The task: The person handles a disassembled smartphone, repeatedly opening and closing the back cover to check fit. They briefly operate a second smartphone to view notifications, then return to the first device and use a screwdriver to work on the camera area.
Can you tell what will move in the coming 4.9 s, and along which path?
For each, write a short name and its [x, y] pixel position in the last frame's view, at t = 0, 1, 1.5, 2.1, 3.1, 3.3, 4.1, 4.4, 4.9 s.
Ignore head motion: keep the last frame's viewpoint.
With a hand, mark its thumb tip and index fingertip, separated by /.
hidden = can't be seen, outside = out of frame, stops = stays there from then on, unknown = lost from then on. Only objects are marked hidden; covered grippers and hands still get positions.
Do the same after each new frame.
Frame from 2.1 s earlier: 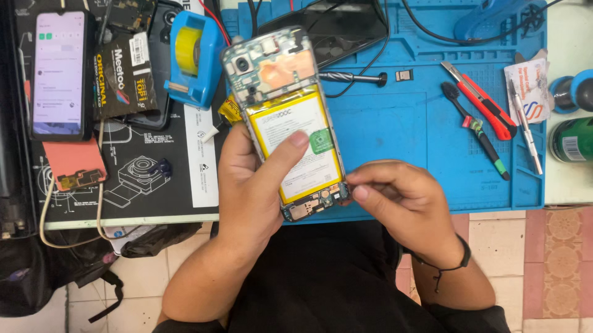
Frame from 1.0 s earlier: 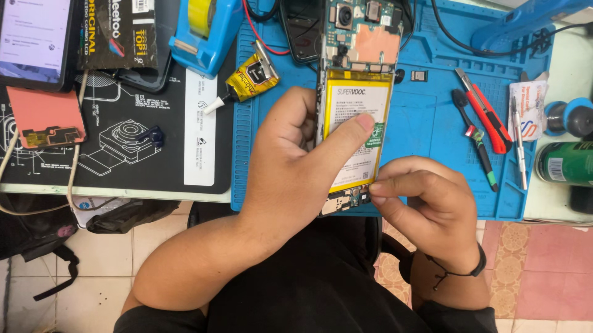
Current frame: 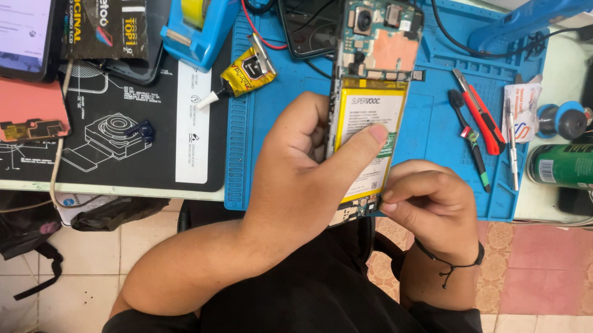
disassembled smartphone with yellow-edged battery: [371, 111] [392, 108] [393, 116] [334, 130] [386, 113] [391, 113] [385, 113] [366, 114] [357, 126]
left hand: [376, 134]/[360, 131] [393, 146]/[369, 151] [387, 157]/[371, 155] [342, 174]/[333, 145] [393, 135]/[376, 134] [396, 135]/[382, 133] [389, 137]/[373, 142] [374, 152]/[355, 150] [367, 175]/[347, 171]
right hand: [383, 208]/[395, 197] [388, 201]/[404, 189] [381, 204]/[384, 184] [385, 204]/[382, 181] [399, 205]/[408, 198] [398, 203]/[409, 197] [393, 202]/[400, 194] [388, 199]/[402, 187] [384, 204]/[385, 183]

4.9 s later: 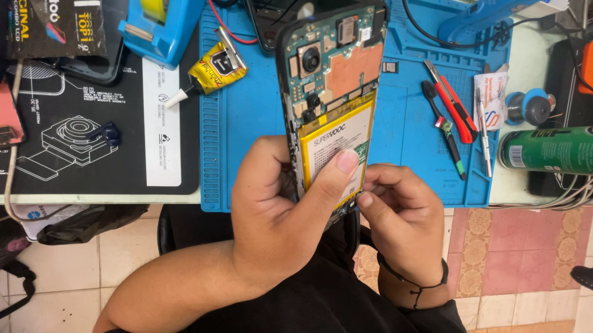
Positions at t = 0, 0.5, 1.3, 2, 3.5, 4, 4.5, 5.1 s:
disassembled smartphone with yellow-edged battery: [334, 120] [342, 113] [377, 106] [364, 104] [261, 140] [264, 155] [278, 134] [279, 133]
left hand: [343, 169]/[324, 166] [350, 143]/[333, 140] [379, 139]/[358, 144] [365, 138]/[353, 138] [286, 171]/[277, 135] [286, 181]/[285, 149] [295, 164]/[289, 132] [296, 159]/[287, 132]
right hand: [365, 197]/[365, 176] [372, 206]/[380, 196] [377, 202]/[383, 195] [373, 197]/[381, 190] [346, 187]/[348, 167] [359, 184]/[358, 174] [354, 175]/[350, 166] [342, 177]/[337, 171]

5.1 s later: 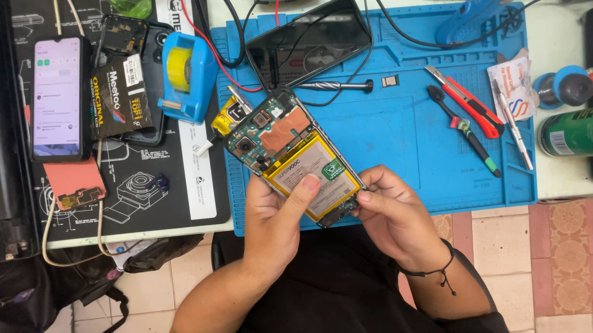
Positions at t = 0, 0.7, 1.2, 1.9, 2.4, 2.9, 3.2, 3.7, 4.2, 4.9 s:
disassembled smartphone with yellow-edged battery: [296, 159] [287, 160] [291, 159] [354, 193] [352, 191] [351, 197] [354, 187] [351, 178] stops
left hand: [311, 181]/[301, 158] [301, 184]/[297, 162] [303, 184]/[296, 159] [345, 224]/[343, 202] [347, 219]/[351, 185] [335, 251]/[364, 190] [355, 257]/[349, 170] [364, 257]/[352, 173] [369, 259]/[354, 177] [371, 260]/[358, 181]
right hand: [365, 191]/[359, 186] [367, 193]/[361, 184] [363, 197]/[356, 188] [377, 197]/[382, 181] [377, 184]/[380, 170] [375, 168]/[364, 156] [365, 198]/[368, 153] [368, 205]/[367, 169] [368, 206]/[366, 175] [369, 205]/[366, 177]

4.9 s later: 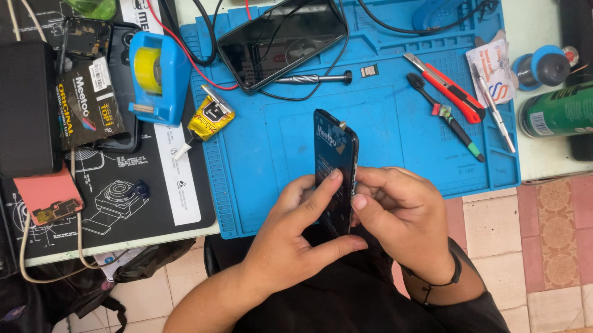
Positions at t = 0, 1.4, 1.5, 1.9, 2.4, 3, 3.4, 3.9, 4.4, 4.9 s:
disassembled smartphone with yellow-edged battery: [337, 172] [336, 173] [336, 174] [336, 174] [336, 174] [343, 158] [336, 155] [337, 156] [345, 177] [369, 150]
left hand: [360, 252]/[342, 175] [358, 252]/[341, 174] [358, 252]/[341, 174] [359, 251]/[340, 174] [357, 252]/[339, 174] [343, 236]/[302, 147] [321, 189]/[321, 171] [320, 189]/[321, 168] [334, 195]/[334, 177] [360, 210]/[358, 175]
right hand: [356, 198]/[351, 170] [354, 197]/[348, 171] [355, 197]/[349, 171] [353, 197]/[347, 171] [353, 197]/[347, 171] [361, 184]/[357, 160] [355, 181]/[349, 155] [345, 182]/[340, 164] [369, 171]/[383, 146] [351, 183]/[377, 113]

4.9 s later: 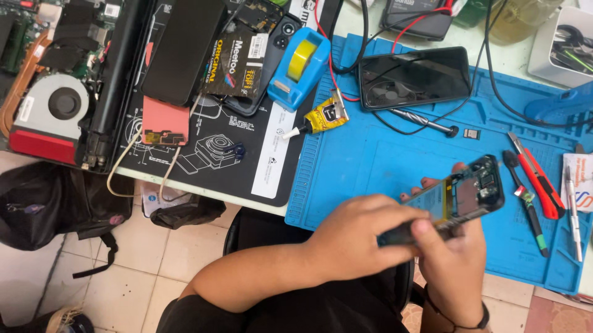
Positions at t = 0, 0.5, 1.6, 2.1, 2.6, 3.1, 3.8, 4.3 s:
disassembled smartphone with yellow-edged battery: [445, 202] [447, 211] [443, 214] [443, 213] [441, 216] [441, 215] [438, 214] [429, 204]
black Meetoo LCD box: [236, 65] [235, 62] [124, 4] [147, 29] stops
black phone midframe: [259, 19] [259, 19] [259, 19] [259, 19] [252, 49] [234, 29] [335, 120] [406, 190]
left hand: [417, 252]/[427, 219] [237, 106]/[234, 69] outside outside [252, 94]/[213, 36] [218, 15]/[216, 36] [290, 143]/[288, 131] [386, 240]/[371, 161]
right hand: [419, 224]/[455, 172] [492, 211]/[429, 173] [478, 214]/[428, 176] [480, 214]/[426, 176] [487, 207]/[426, 175] [483, 209]/[424, 174] [498, 200]/[421, 174] [475, 200]/[420, 180]

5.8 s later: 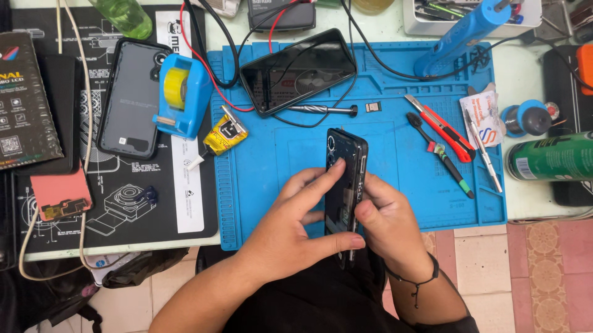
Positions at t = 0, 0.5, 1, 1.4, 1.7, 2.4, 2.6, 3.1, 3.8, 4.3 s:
disassembled smartphone with yellow-edged battery: [352, 196] [348, 187] [329, 163] [342, 176] [334, 185] [333, 190] [332, 193] [323, 197] stops
black phone midframe: [341, 192] [342, 187] [317, 160] [332, 169] [326, 175] [325, 179] [325, 184] [319, 192] [323, 184] [321, 186]
left hand: [357, 247]/[343, 162] [348, 245]/[342, 162] [329, 193]/[324, 141] [330, 200]/[336, 158] [325, 202]/[335, 162] [317, 205]/[325, 164] [318, 210]/[327, 170] [325, 215]/[337, 180] [318, 208]/[326, 166] [313, 202]/[324, 159]
right hand: [365, 205]/[341, 167] [344, 212]/[357, 158] [336, 191]/[348, 154] [377, 162]/[393, 131] [371, 170]/[375, 150] [377, 186]/[383, 166] [376, 191]/[381, 172] [342, 200]/[351, 178] [359, 194]/[380, 170] [350, 194]/[389, 189]

